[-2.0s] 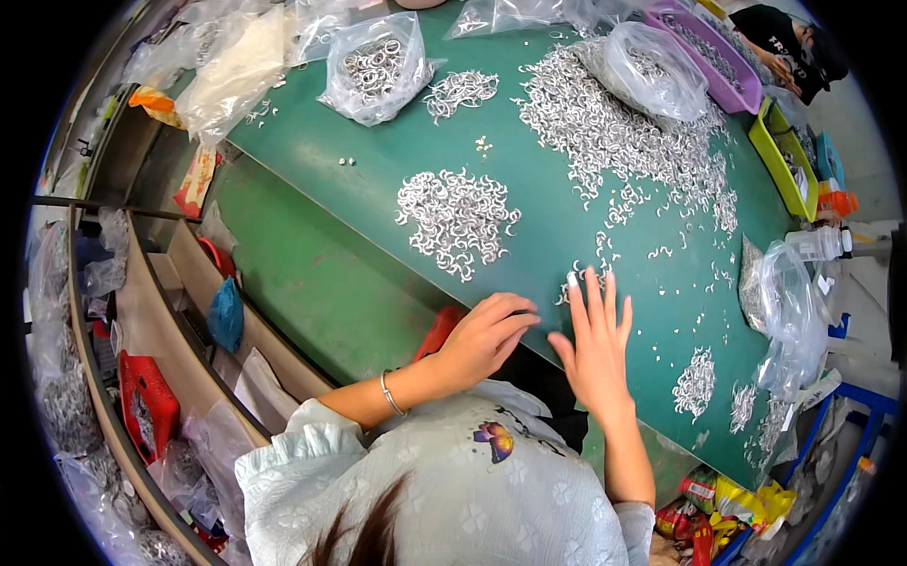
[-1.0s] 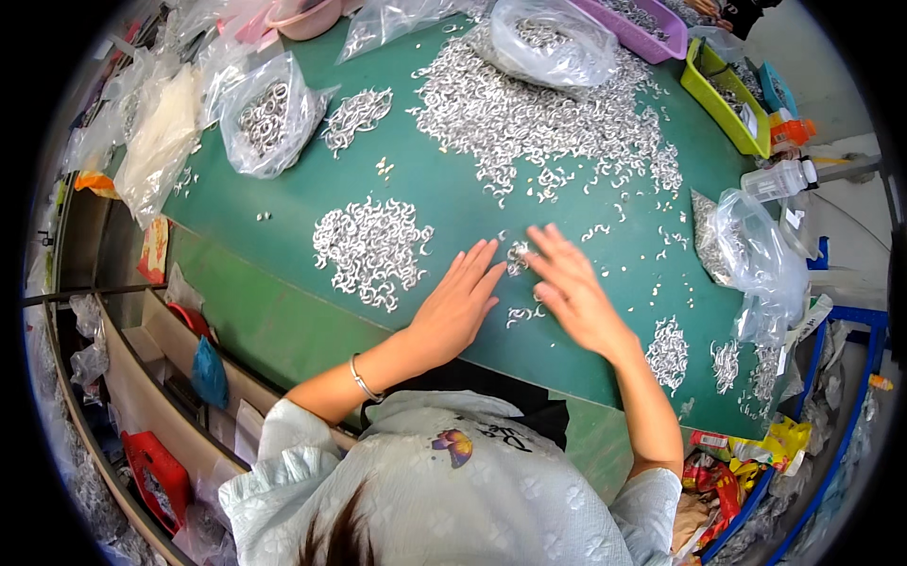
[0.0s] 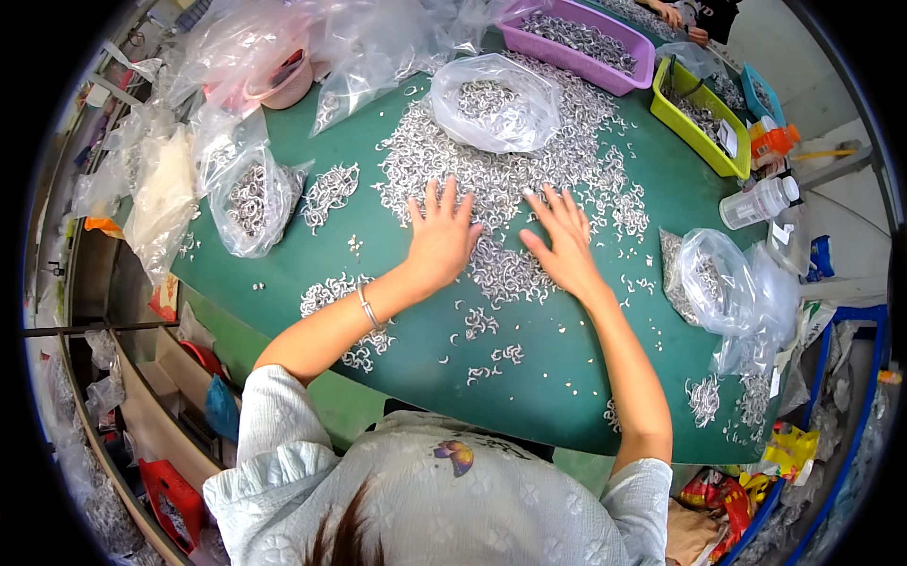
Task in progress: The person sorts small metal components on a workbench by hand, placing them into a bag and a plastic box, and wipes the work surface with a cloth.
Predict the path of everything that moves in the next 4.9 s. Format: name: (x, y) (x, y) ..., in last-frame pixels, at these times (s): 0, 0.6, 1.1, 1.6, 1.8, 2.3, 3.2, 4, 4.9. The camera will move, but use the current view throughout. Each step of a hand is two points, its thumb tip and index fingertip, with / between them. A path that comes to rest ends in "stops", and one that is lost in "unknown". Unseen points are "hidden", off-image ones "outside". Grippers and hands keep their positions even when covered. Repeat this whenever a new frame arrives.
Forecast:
loose batch of curved silver metal pieces: (506, 262) (513, 321) (504, 326) (488, 320) stops
left hand: (480, 233)/(474, 196) (491, 326)/(509, 305) (483, 333)/(507, 305) (488, 267)/(507, 263) (497, 272)/(508, 269) (496, 290)/(510, 285) (510, 310)/(524, 299) (491, 215)/(486, 206) (483, 212)/(478, 208)
right hand: (520, 238)/(529, 200) (557, 303)/(554, 280) (528, 331)/(529, 304) (589, 286)/(585, 274) (597, 288)/(594, 278) (565, 308)/(575, 288) (577, 286)/(584, 273) (584, 282)/(586, 270) (572, 295)/(569, 285)

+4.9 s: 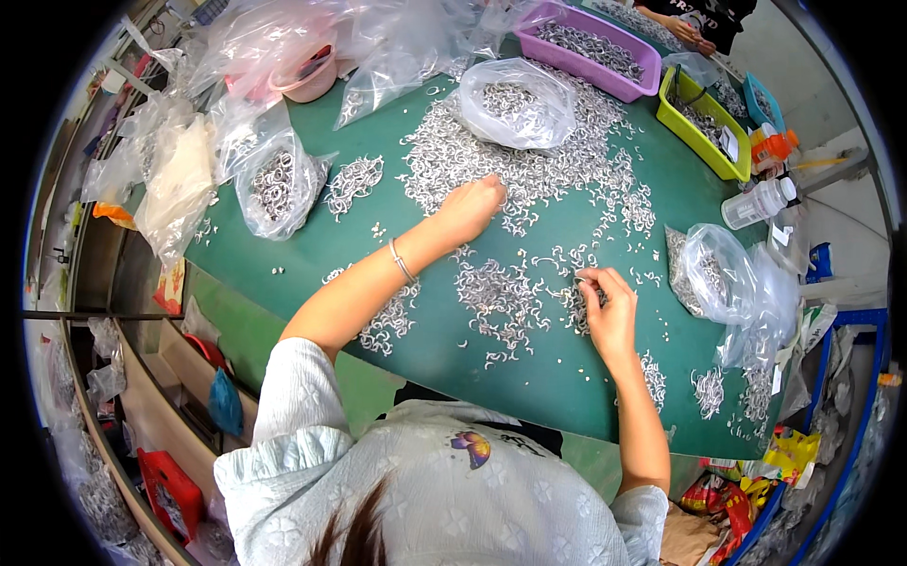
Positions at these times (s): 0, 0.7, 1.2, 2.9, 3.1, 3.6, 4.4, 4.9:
left hand: (499, 208)/(494, 205) (514, 291)/(534, 285) (460, 190)/(451, 186) (431, 232)/(434, 199) (480, 247)/(483, 212) (495, 320)/(513, 287) (490, 315)/(508, 301) (500, 288)/(506, 282)
right hand: (584, 286)/(581, 276) (523, 298)/(518, 280) (527, 306)/(520, 295) (570, 299)/(570, 281) (554, 268)/(555, 254) (560, 292)/(561, 283) (593, 293)/(597, 285) (594, 300)/(592, 289)

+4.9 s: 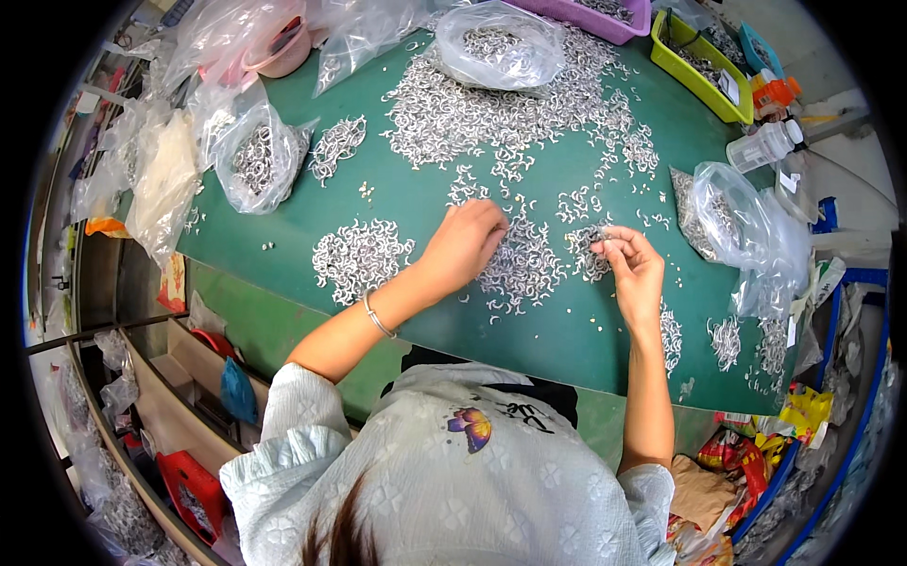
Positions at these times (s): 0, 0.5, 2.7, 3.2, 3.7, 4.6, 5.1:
loose batch of curved silver metal pieces: (522, 260) (522, 260) (522, 260) (522, 260) (522, 260) (532, 226) (530, 231)
left hand: (500, 238)/(506, 230) (531, 272)/(541, 264) unknown
right hand: (602, 245)/(599, 233) (551, 274)/(550, 257) (659, 332)/(670, 318) (519, 356)/(523, 334) (451, 340)/(449, 301) (514, 304)/(526, 260) (551, 244)/(556, 219)

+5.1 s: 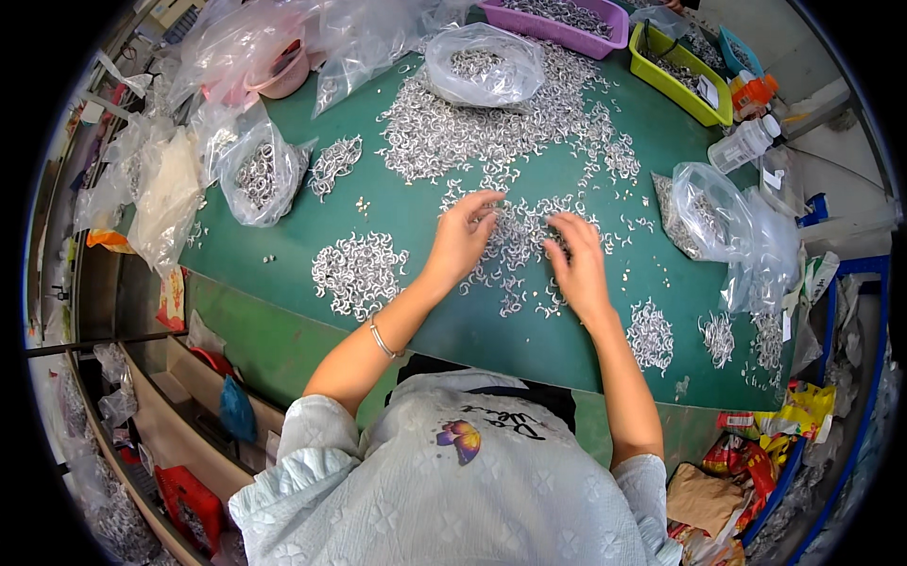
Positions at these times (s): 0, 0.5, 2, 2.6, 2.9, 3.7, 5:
single curved silver metal piece: hidden hidden hidden (620, 318) (622, 315) (646, 343) (646, 362)
left hand: (494, 223)/(501, 202) (478, 287)/(498, 276) (582, 324)/(603, 309) (612, 319)/(620, 310) (614, 320)/(616, 313) (635, 346)/(642, 341) (633, 369)/(643, 359)
right hand: (539, 253)/(543, 229) (554, 281)/(551, 268) (662, 360)/(664, 351) (657, 357)/(663, 348) (657, 358)/(663, 350) (643, 348)/(647, 344) (646, 363)/(650, 360)

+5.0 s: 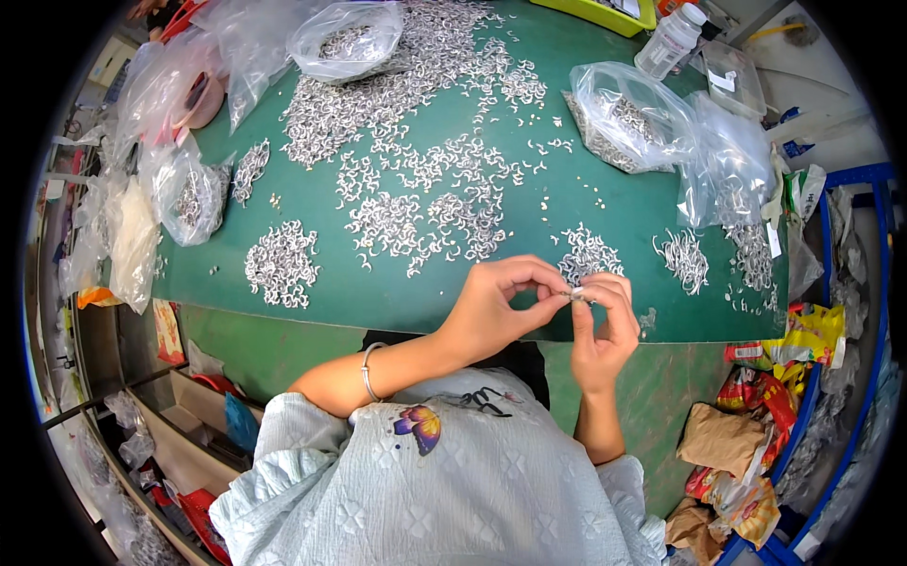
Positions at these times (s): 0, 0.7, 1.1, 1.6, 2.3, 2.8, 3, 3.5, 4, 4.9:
single curved silver metal piece: (575, 293) (578, 300) (577, 305) (580, 316) (743, 313) hidden hidden hidden hidden hidden
left hand: (560, 303)/(568, 289) (564, 313)/(569, 302) (565, 314)/(568, 306) (569, 321)/(572, 313) (533, 283)/(543, 272) (509, 294)/(520, 282) (523, 306)/(540, 286) (561, 352)/(577, 360) (559, 315)/(588, 345) (564, 316)/(592, 349)
right hand: (576, 295)/(581, 290) (579, 300)/(581, 304) (580, 305)/(584, 309) (584, 318)/(589, 320) (742, 314)/(745, 315) (714, 308)/(721, 301) (634, 303)/(641, 278) (603, 290)/(603, 259) (595, 308)/(600, 284) (592, 296)/(601, 275)

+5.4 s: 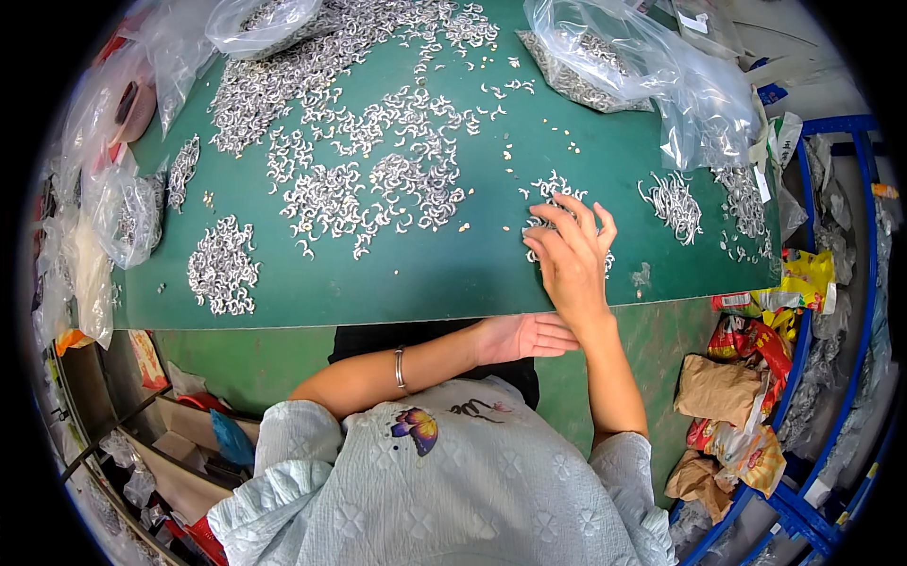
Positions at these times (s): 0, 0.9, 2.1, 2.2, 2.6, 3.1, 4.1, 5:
small heap of curved silver metal pieces: (558, 219) (558, 222) (558, 222) (558, 222) (558, 222) (558, 222) (560, 229) (549, 243)
single curved silver metal piece: hidden (524, 249) (539, 243) (538, 242) (474, 273) hidden hidden hidden
left hand: (548, 297)/(573, 323) (523, 259)/(522, 245) (535, 247)/(541, 241) (533, 246)/(540, 242) (457, 267)/(481, 251) (222, 269)/(222, 247) (561, 276)/(601, 300) (540, 279)/(567, 274)
right hand: (531, 241)/(534, 235) (569, 241)/(570, 241) (573, 242)/(575, 231) (574, 243)/(576, 232) (496, 279)/(493, 272) (565, 247)/(562, 240) (574, 276)/(578, 226) (560, 323)/(552, 289)

